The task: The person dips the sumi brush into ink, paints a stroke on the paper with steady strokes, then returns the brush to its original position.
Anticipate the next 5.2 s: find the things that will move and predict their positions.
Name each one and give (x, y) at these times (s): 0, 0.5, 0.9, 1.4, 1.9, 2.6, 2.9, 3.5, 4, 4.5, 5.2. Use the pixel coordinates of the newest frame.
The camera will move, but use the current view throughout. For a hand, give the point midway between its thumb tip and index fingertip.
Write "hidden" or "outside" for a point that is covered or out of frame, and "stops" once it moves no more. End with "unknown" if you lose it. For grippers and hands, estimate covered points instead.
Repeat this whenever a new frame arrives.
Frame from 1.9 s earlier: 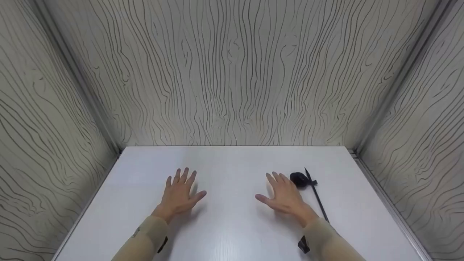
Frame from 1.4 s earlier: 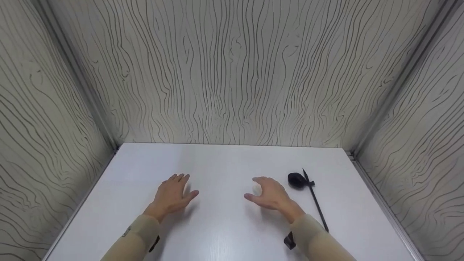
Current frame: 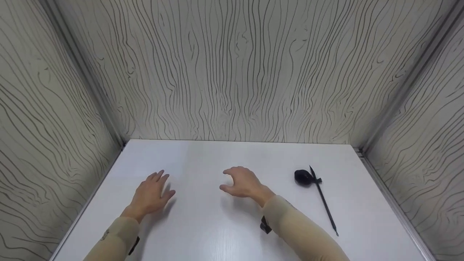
white sheet of paper: (152, 159) (152, 159) (152, 159) (152, 159) (152, 159) (156, 160) (158, 162) (166, 166) (176, 168) (185, 169) (192, 170)
left hand: (176, 189) (168, 187) (164, 185) (155, 183) unknown
right hand: (228, 185) (211, 182) (200, 183) (201, 184) (200, 185) (200, 191) (200, 195) (200, 199) (200, 203) (202, 204) (213, 205)

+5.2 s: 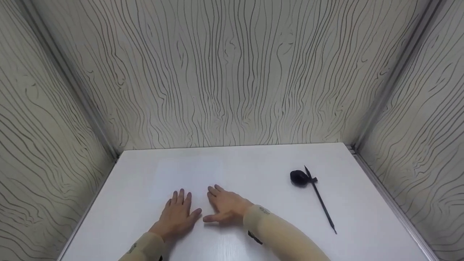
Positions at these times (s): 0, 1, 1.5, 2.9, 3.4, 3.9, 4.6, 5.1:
white sheet of paper: (188, 178) (213, 177) (224, 177) (241, 189) stops
left hand: (201, 207) (217, 209) (219, 210) (232, 229) (231, 232) stops
right hand: (211, 211) (236, 212) (249, 213) (271, 228) (271, 226) (280, 216) (304, 208) (322, 205)

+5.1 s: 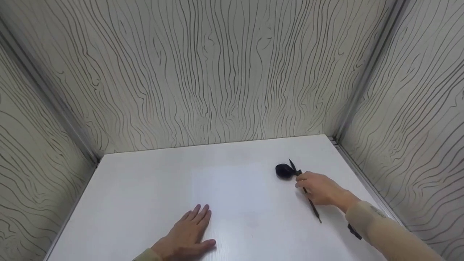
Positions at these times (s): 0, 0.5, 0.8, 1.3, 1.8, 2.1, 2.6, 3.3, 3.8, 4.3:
black sumi brush: (305, 191) (305, 190) (305, 191) (304, 191) (302, 191) (300, 191) (295, 184) (294, 162) (296, 144) (297, 141)
right hand: (307, 196) (309, 196) (309, 197) (308, 197) (308, 199) (305, 197) (299, 189) (300, 166) (300, 148) (301, 143)

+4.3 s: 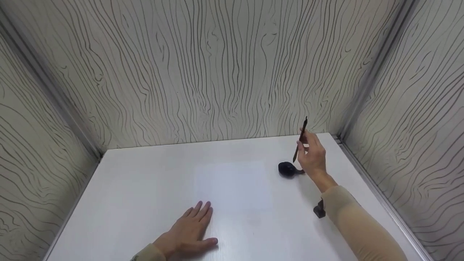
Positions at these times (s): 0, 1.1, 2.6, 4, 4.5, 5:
black sumi brush: (300, 139) (307, 143) (304, 147) (312, 151) (315, 154) (316, 153)
right hand: (305, 142) (312, 147) (308, 150) (317, 155) (319, 158) (323, 155)

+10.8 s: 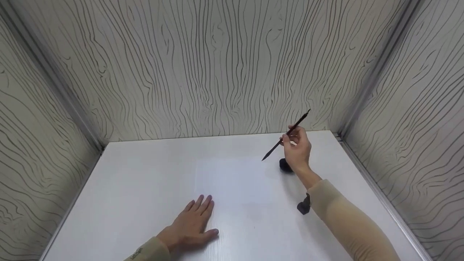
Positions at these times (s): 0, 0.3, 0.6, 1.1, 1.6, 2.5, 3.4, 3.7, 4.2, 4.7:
black sumi brush: (286, 135) (275, 137) (265, 138) (252, 143) (242, 148) (232, 154) (233, 158) (237, 157) (244, 155) (250, 156)
right hand: (291, 138) (279, 140) (269, 141) (257, 146) (246, 151) (235, 158) (237, 162) (240, 161) (247, 161) (254, 160)

